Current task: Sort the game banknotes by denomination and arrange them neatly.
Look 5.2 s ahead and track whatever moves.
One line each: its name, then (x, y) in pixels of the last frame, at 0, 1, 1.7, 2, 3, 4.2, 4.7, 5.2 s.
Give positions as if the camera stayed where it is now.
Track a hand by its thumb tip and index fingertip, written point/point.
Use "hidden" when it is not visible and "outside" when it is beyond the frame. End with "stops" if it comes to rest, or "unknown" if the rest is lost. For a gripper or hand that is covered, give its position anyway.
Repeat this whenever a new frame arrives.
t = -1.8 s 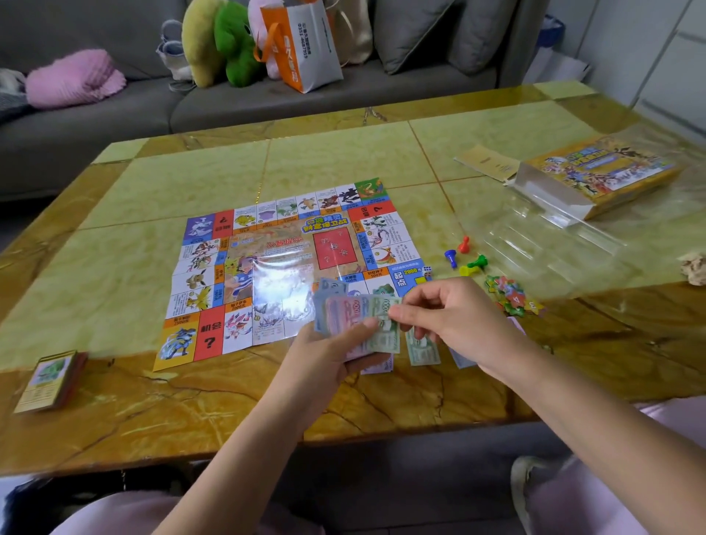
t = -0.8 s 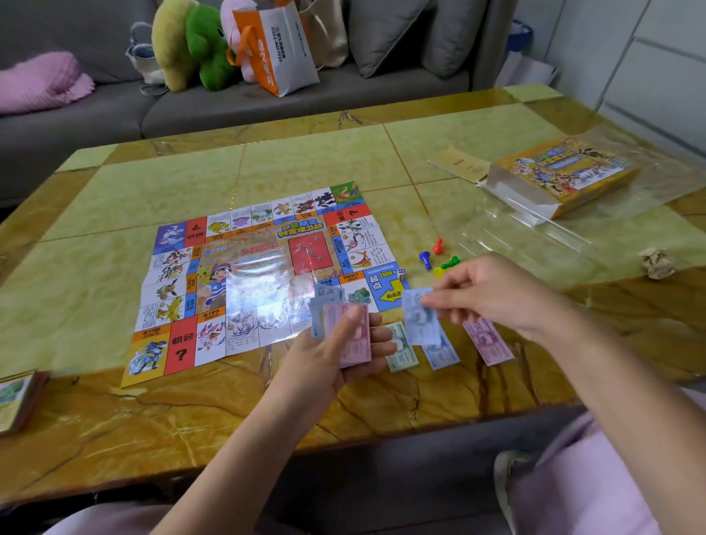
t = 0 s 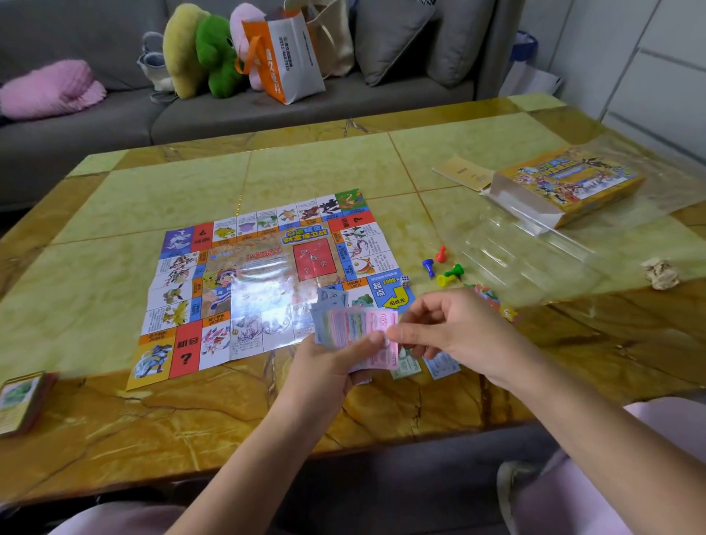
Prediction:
fan of mixed game banknotes: (353, 333) (342, 328) (294, 316) (332, 332) (363, 332) (378, 327) (368, 318) (378, 320)
stack of blue banknotes: (441, 364) (441, 364) (441, 364) (441, 364) (438, 348) (444, 356) stops
left hand: (382, 340)/(383, 326) (367, 324)/(369, 315) (314, 316)/(306, 308) (356, 338)/(356, 327) (373, 327)/(389, 318) (404, 328)/(405, 316) (388, 319)/(383, 305) (382, 319)/(396, 301)
right hand: (382, 334)/(395, 333) (366, 326)/(377, 336) (345, 342)/(377, 351) (361, 317)/(368, 327) (427, 333)/(442, 335) (423, 321)/(425, 327) (441, 309)/(475, 315) (397, 317)/(395, 312)

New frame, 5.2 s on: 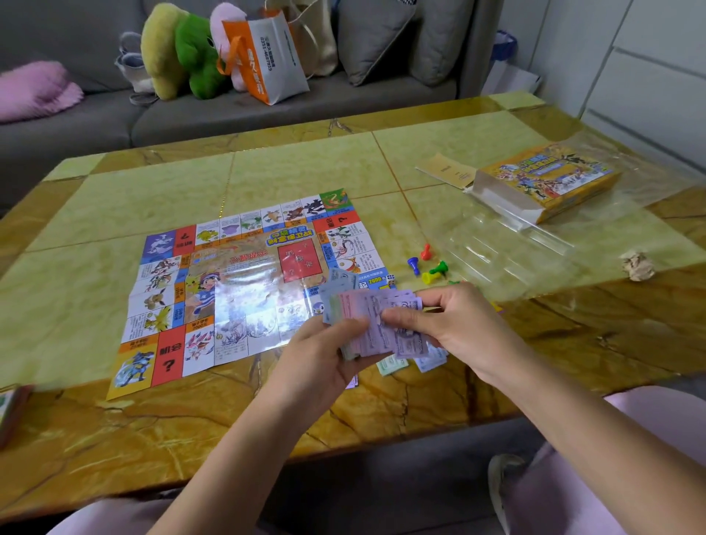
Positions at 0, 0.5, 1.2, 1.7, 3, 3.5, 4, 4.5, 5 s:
fan of mixed game banknotes: (362, 320) (344, 314) (330, 312) (327, 310) (275, 352) (284, 351) (310, 323) (313, 312) (321, 312)
stack of purple banknotes: (352, 382) (352, 382) (352, 382) (352, 382) (329, 362) (330, 362) (339, 374) stops
stack of green banknotes: (392, 363) (392, 363) (392, 363) (392, 363) (392, 363) (392, 363) (392, 363) (381, 340) (386, 346)
left hand: (365, 318)/(380, 300) (372, 320)/(369, 296) (360, 311)/(362, 297) (359, 311)/(357, 293) (294, 359)/(288, 353) (304, 359)/(298, 352) (339, 330)/(339, 319) (332, 305)/(335, 296) (341, 307)/(341, 300)
right hand: (380, 316)/(379, 311) (381, 315)/(381, 297) (382, 309)/(381, 301) (382, 310)/(380, 302) (314, 336)/(336, 317) (353, 348)/(335, 338) (344, 316)/(351, 322) (381, 314)/(392, 327) (380, 335)/(402, 331)

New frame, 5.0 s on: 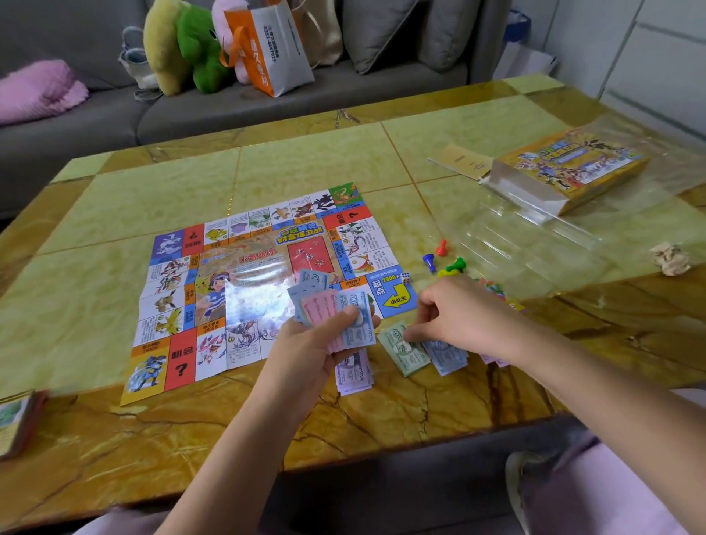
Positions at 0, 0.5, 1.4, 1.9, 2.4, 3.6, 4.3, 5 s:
fan of mixed game banknotes: (335, 314) (359, 330) (344, 326) (342, 323) (357, 329) (346, 315) (331, 325) (337, 331)
stack of green banknotes: (404, 349) (411, 358) (411, 358) (399, 364) (391, 371) stops
left hand: (356, 309)/(355, 302) (379, 322)/(385, 318) (358, 319)/(368, 311) (353, 315)/(364, 303) (373, 327)/(383, 318) (355, 319)/(366, 307) (368, 328)/(366, 315) (371, 327)/(374, 319)
right hand: (397, 336)/(420, 333) (396, 311)/(396, 317) (419, 336)/(436, 310) (394, 368)/(394, 351) (378, 337)/(381, 327) (397, 316)/(389, 307) stops

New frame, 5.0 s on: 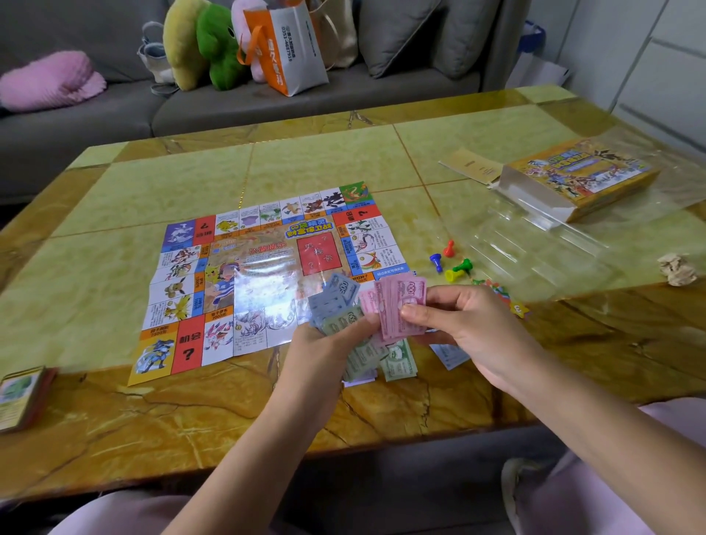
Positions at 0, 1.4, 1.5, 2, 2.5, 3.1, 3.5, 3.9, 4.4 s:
fan of mixed game banknotes: (344, 322) (345, 332) (349, 332) (371, 353) (380, 349) (379, 324) (372, 313) (362, 310) (339, 318)
stack of pink banknotes: hidden (490, 325) (495, 319) (494, 335) (513, 334) stops
left hand: (378, 320)/(381, 313) (348, 295)/(374, 310) (347, 297)/(377, 310) (375, 308)/(411, 328) (391, 310)/(423, 335) (388, 333)/(410, 320) (379, 307)/(378, 315) (367, 307)/(372, 304) (374, 318)/(374, 306)
right hand: (402, 310)/(393, 300) (475, 307)/(470, 300) (495, 317)/(491, 312) (491, 343)/(511, 333) (379, 349)/(410, 326) (392, 332)/(416, 308) (400, 317)/(403, 305) (402, 317)/(396, 311) (398, 324)/(390, 313)

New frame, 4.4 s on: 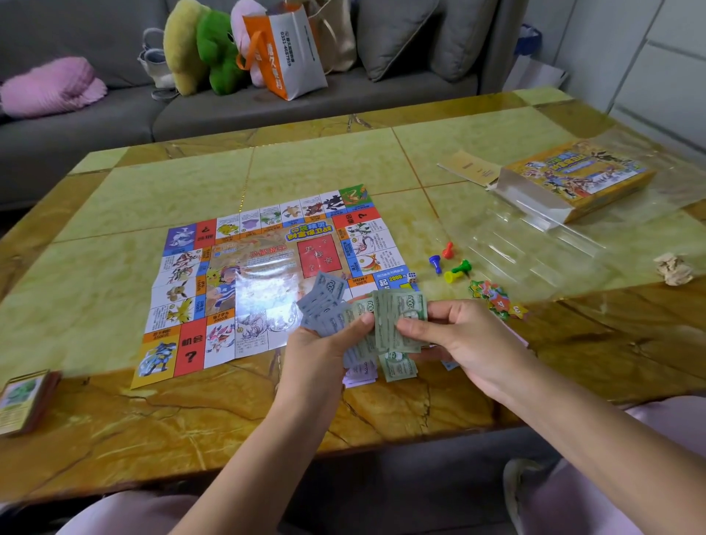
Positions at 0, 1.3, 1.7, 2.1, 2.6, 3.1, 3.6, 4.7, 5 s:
fan of mixed game banknotes: (340, 320) (328, 319) (343, 321) (348, 323) (379, 338) (410, 367) (404, 353) (456, 336) hidden
stack of purple banknotes: (361, 374) (361, 374) (361, 374) (361, 374) (361, 374) (361, 374) (361, 374) (361, 374) (355, 361)
stack of green banknotes: (398, 365) (403, 345) (403, 348) (402, 355) hidden hidden hidden (399, 356) (399, 356)
left hand: (374, 320)/(374, 308) (340, 311)/(343, 297) (356, 308)/(372, 299) (361, 310)/(371, 295) (391, 325)/(409, 324) (423, 387)/(445, 374) (423, 350)/(446, 361) (384, 357)/(379, 314) (373, 403)/(378, 312)
right hand: (398, 325)/(390, 315) (403, 343)/(403, 296) (393, 339)/(399, 300) (403, 329)/(404, 321) (402, 317)/(393, 273) (425, 300)/(413, 301) (406, 402)/(379, 285) (456, 357)/(413, 320) (448, 361)/(403, 322)

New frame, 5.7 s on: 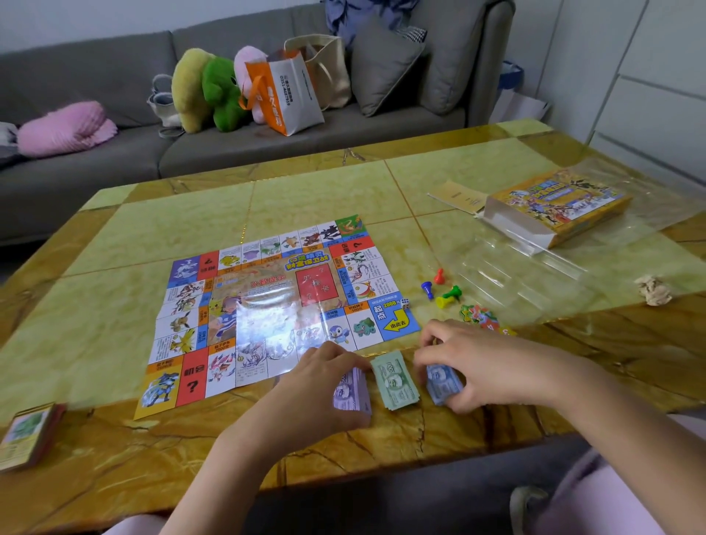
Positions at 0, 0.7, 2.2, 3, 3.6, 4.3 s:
stack of green banknotes: (395, 381) (395, 381) (395, 381) (395, 381) (395, 381) (432, 376)
stack of blue banknotes: (442, 382) (443, 376) (443, 376) (443, 376) (443, 376) (470, 374)
stack of pink banknotes: (488, 362) (488, 362) (488, 362) (488, 362) (476, 354) (548, 342)
colorful paper game board: (276, 311) (272, 301) (272, 294) stops
clear plastic tray: (518, 272) (518, 272) (507, 257) (478, 228) stops
left hand: (378, 412)/(380, 356) (288, 339)/(270, 310) (428, 306)/(422, 272) (389, 374)/(359, 335) (369, 378)/(358, 357) (410, 380)/(398, 355)
right hand: (444, 403)/(411, 377) (402, 314)/(384, 300) (502, 302)/(494, 292) (473, 386)/(478, 370) (466, 358)/(482, 341) (540, 355)/(553, 358)

